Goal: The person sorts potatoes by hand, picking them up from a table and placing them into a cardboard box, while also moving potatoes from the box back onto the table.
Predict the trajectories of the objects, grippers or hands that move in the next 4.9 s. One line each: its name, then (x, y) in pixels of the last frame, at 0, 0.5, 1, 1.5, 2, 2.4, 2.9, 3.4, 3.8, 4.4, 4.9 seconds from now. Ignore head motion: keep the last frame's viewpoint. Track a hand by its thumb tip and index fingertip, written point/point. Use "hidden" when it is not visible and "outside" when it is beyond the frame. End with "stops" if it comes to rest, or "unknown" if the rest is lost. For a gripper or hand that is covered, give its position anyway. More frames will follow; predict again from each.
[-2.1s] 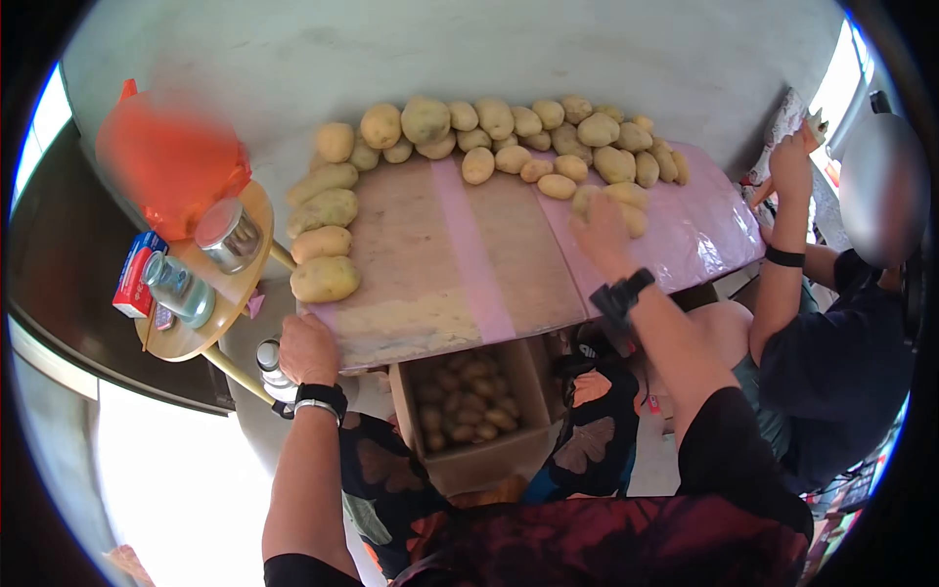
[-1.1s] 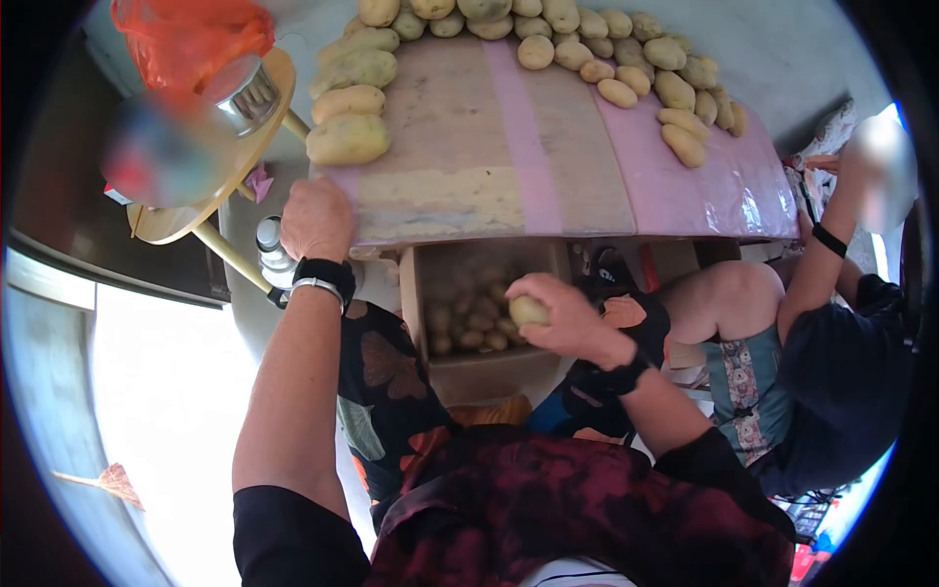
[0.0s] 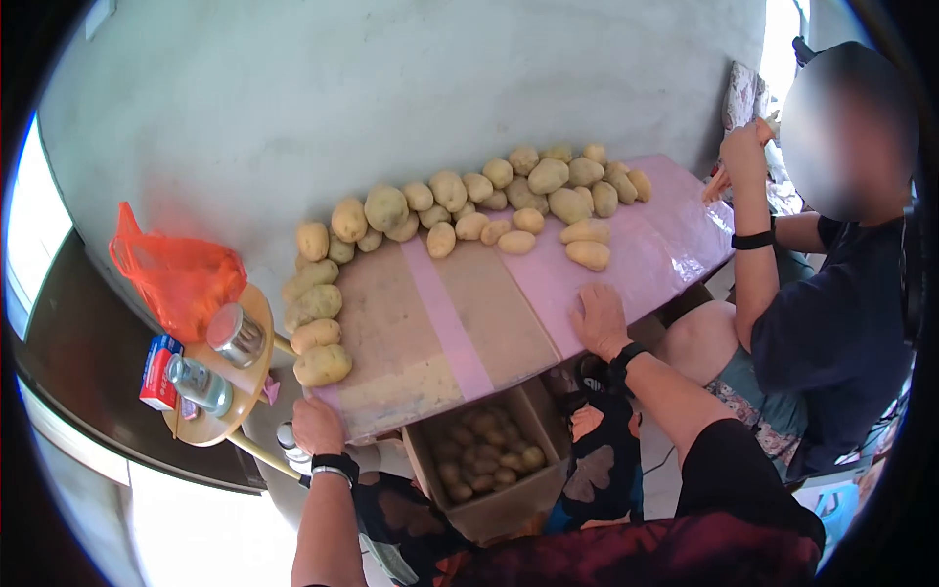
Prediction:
oval yellow potato: (440, 239) (440, 239) (440, 239) (440, 239) (448, 237) (444, 245) (496, 307) (487, 442) (495, 468) hidden hidden
left hand: (311, 394)/(310, 408) (310, 418)/(291, 413) (571, 344)/(538, 266) (440, 238)/(431, 237) (447, 244)/(437, 223) (440, 242)/(431, 234) (500, 315)/(490, 297) (494, 451)/(478, 432) (498, 458)/(487, 456) (517, 263)/(509, 260) (492, 228)/(490, 222)

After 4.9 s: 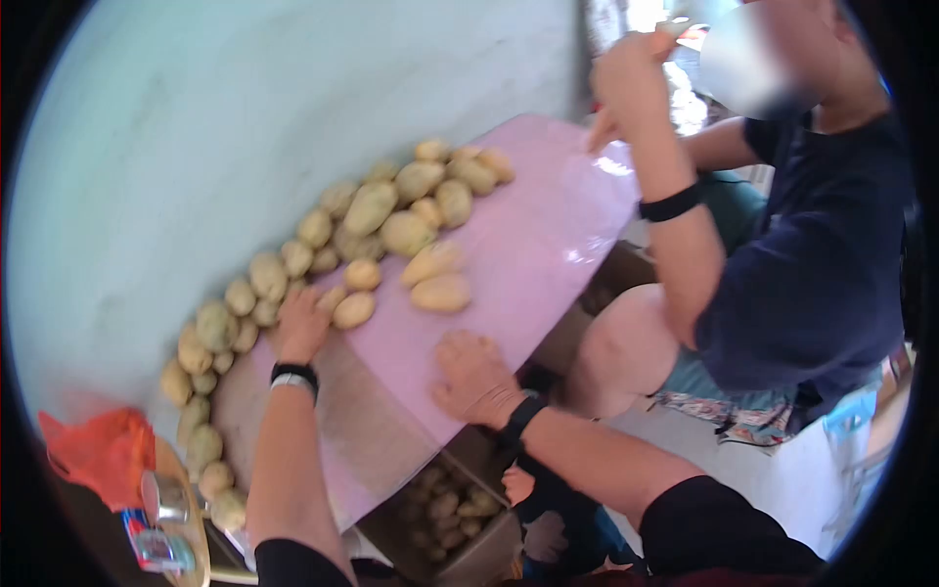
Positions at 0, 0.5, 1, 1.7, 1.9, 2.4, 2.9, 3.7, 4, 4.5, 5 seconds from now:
oval yellow potato: (305, 306) (305, 305) (324, 393) (399, 524) (430, 537) hidden hidden hidden hidden hidden hidden
oval tan potato: (332, 299) (330, 310) (350, 417) (322, 459) (322, 459) (320, 450) (364, 471) hidden hidden hidden hidden
left hand: (320, 305)/(319, 296) (336, 307)/(320, 309) (348, 422)/(335, 409) (402, 541)/(375, 525) (432, 548)/(421, 553) (330, 450)/(311, 430) (378, 471)/(354, 446) (410, 542)/(403, 534) (248, 578)/(252, 572) (255, 544)/(254, 542) (233, 540)/(255, 549)

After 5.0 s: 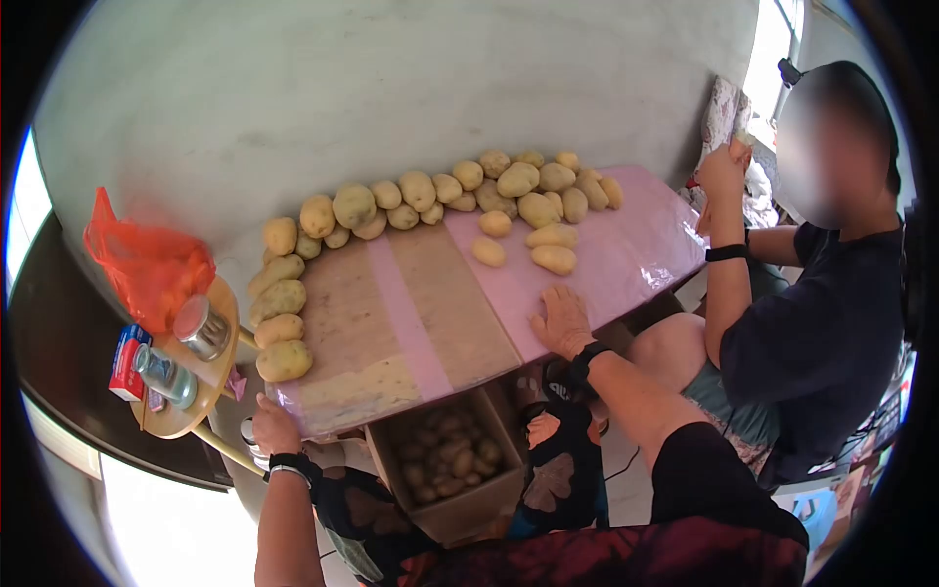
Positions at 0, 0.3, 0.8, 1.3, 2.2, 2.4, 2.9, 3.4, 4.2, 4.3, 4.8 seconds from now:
smooth oval yellow potato: (489, 251) (489, 251) (489, 251) (491, 275) (488, 306) (487, 314) (470, 446) hidden hidden hidden hidden
round yellow potato: (494, 223) (494, 223) (487, 222) (475, 242) (461, 297) (461, 297) (461, 297) (456, 298) (417, 466) (417, 459) hidden
right hand: (534, 316)/(545, 299) (505, 265)/(515, 252) (473, 236)/(486, 210) (476, 250)/(471, 233) (463, 323)/(474, 282) (475, 330)/(487, 290) (470, 459)/(458, 436) (460, 309)/(454, 280) (418, 480)/(415, 457) (416, 473)/(419, 450) (445, 394)/(448, 391)

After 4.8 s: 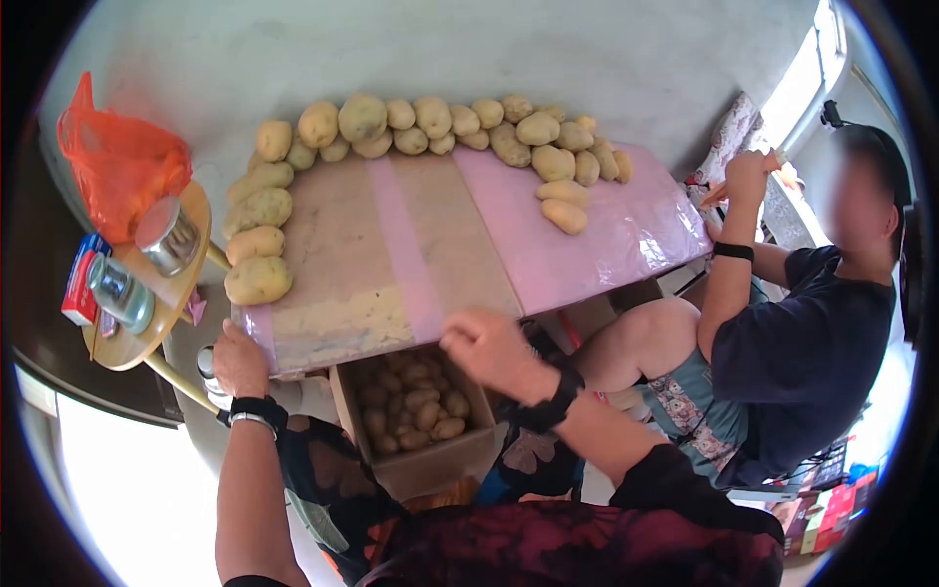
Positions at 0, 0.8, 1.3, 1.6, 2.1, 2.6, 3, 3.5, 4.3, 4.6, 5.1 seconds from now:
large oblong yellow potato: (563, 216) (552, 212) (454, 373) (403, 414) hidden hidden hidden hidden hidden hidden hidden
long tapered yellow potato: (563, 192) (563, 192) (563, 192) (563, 192) (563, 192) (558, 191) (552, 225) (489, 328) (406, 419) (401, 404) hidden
right hand: (449, 338)/(452, 336) (545, 220)/(560, 203) (458, 397)/(450, 354) (401, 425)/(402, 402) (529, 254)/(529, 243) (558, 201)/(577, 174) (543, 228)/(549, 208) (499, 352)/(491, 312) (392, 423)/(412, 423) (398, 411)/(412, 398) (438, 543)/(434, 538)

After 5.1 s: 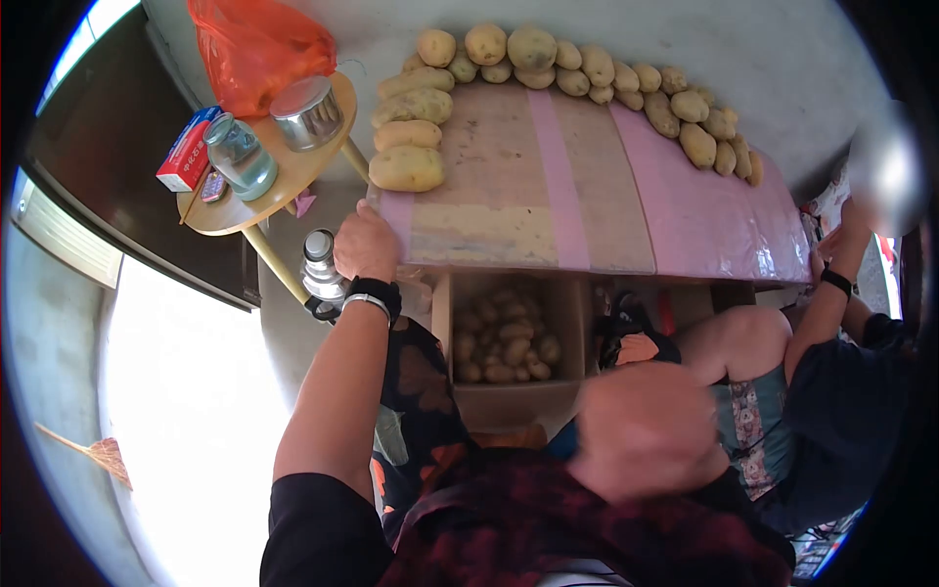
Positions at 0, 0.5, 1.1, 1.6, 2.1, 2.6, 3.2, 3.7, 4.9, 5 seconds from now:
left hand: (364, 200)/(365, 224) (366, 205)/(362, 220) (363, 199)/(363, 223) (363, 200)/(363, 224) (363, 200)/(363, 225) (366, 201)/(366, 224) (361, 218)/(349, 213) (347, 211)/(338, 202) (359, 200)/(359, 226) (359, 201)/(360, 228)

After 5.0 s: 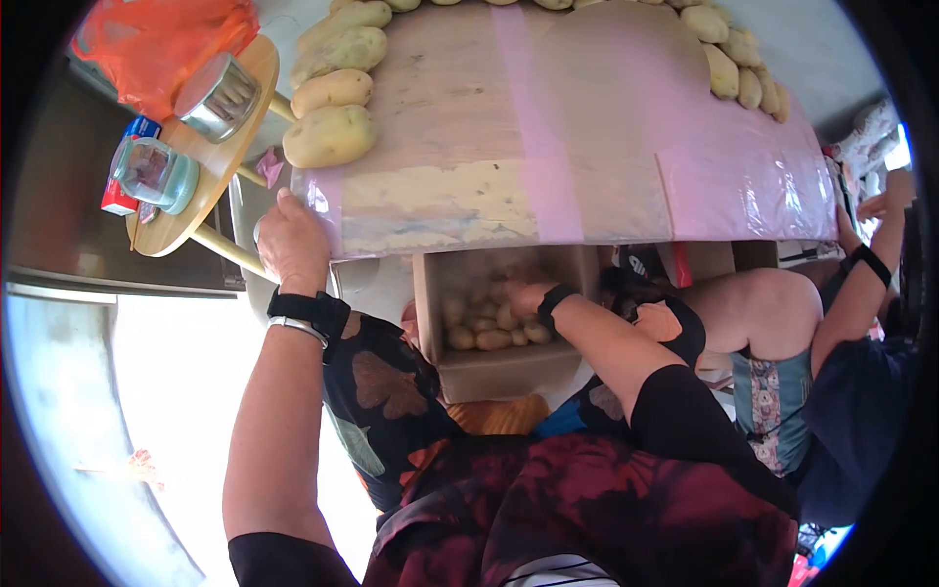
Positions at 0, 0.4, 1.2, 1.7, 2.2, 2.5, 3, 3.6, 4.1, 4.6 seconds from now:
oblong tan potato: hidden hidden (482, 330) (513, 220) (432, 55) stops
small tan potato: hidden hidden hidden (560, 227) (555, 199) (552, 98) (435, 9) stops
right hand: (512, 305)/(500, 292) (495, 322)/(481, 298) (479, 357)/(472, 316) (567, 271)/(523, 201) (565, 202)/(544, 190) (582, 111)/(560, 95) (530, 295)/(508, 292) (543, 291)/(538, 280) (533, 300)/(531, 283) (528, 286)/(530, 264)

